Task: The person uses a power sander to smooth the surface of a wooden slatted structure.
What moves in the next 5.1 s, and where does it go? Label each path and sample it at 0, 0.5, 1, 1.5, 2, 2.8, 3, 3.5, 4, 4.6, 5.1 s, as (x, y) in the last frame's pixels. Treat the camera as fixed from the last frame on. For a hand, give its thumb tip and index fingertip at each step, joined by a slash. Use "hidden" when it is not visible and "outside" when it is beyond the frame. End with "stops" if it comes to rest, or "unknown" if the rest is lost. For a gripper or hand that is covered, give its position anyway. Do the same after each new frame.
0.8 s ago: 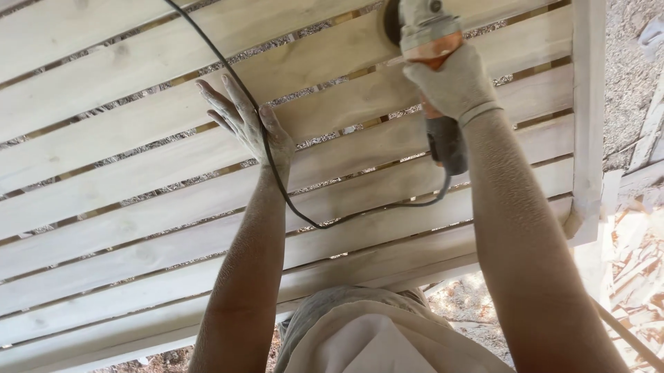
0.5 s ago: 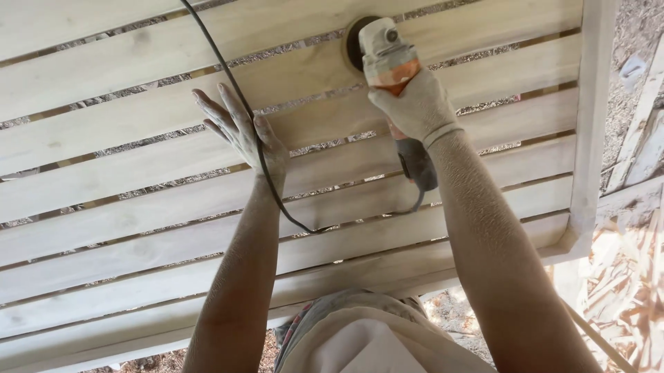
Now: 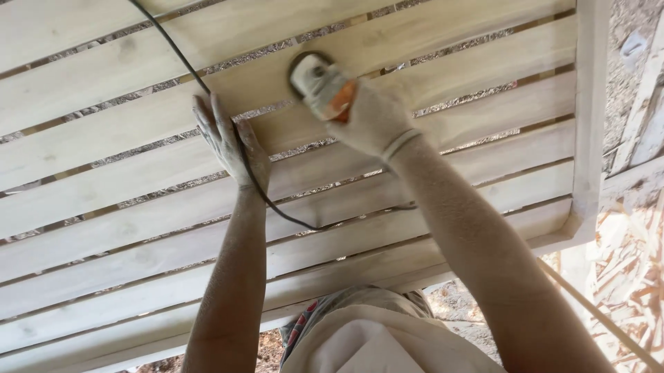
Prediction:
orange and grey corded disc sander: (340, 102) (556, 79) (576, 230) (570, 178) (536, 202) (426, 217) (525, 206) (540, 170) (381, 194) (299, 219) (447, 180)
left hand: (238, 119)/(209, 94) (356, 119)/(344, 92) (320, 222)/(322, 202) (379, 236)/(368, 221) (337, 242)/(323, 215) (318, 245)/(302, 214) (354, 243)/(338, 211) (356, 237)/(336, 202) (241, 294)/(234, 250) (198, 268)/(180, 234) (350, 204)/(333, 166)
right hand: (334, 123)/(352, 101) (533, 78)/(545, 70) (555, 231)/(568, 216) (554, 181)/(564, 175) (516, 203)/(531, 194) (417, 239)/(444, 220) (508, 217)/(525, 206) (522, 168)/(535, 159) (366, 211)/(391, 188) (294, 240)/(317, 213) (431, 200)/(455, 178)

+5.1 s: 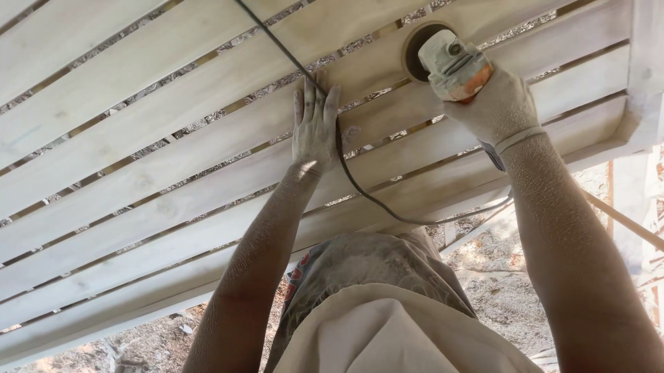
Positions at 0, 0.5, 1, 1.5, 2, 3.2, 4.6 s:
orange and grey corded disc sander: (464, 80) (611, 34) (466, 67) (306, 130) (392, 135) (534, 182) (590, 335)
left hand: (357, 126)/(333, 83) (378, 105)/(351, 64) (343, 119)/(318, 81) (223, 192)/(206, 163) (280, 190)/(260, 158) (333, 254)/(313, 239) (520, 367)/(519, 339)
right hand: (447, 106)/(474, 77) (588, 36)/(597, 21) (445, 81)/(460, 68) (299, 154)/(326, 128) (380, 157)/(409, 120) (514, 196)/(525, 174) (591, 351)/(591, 338)

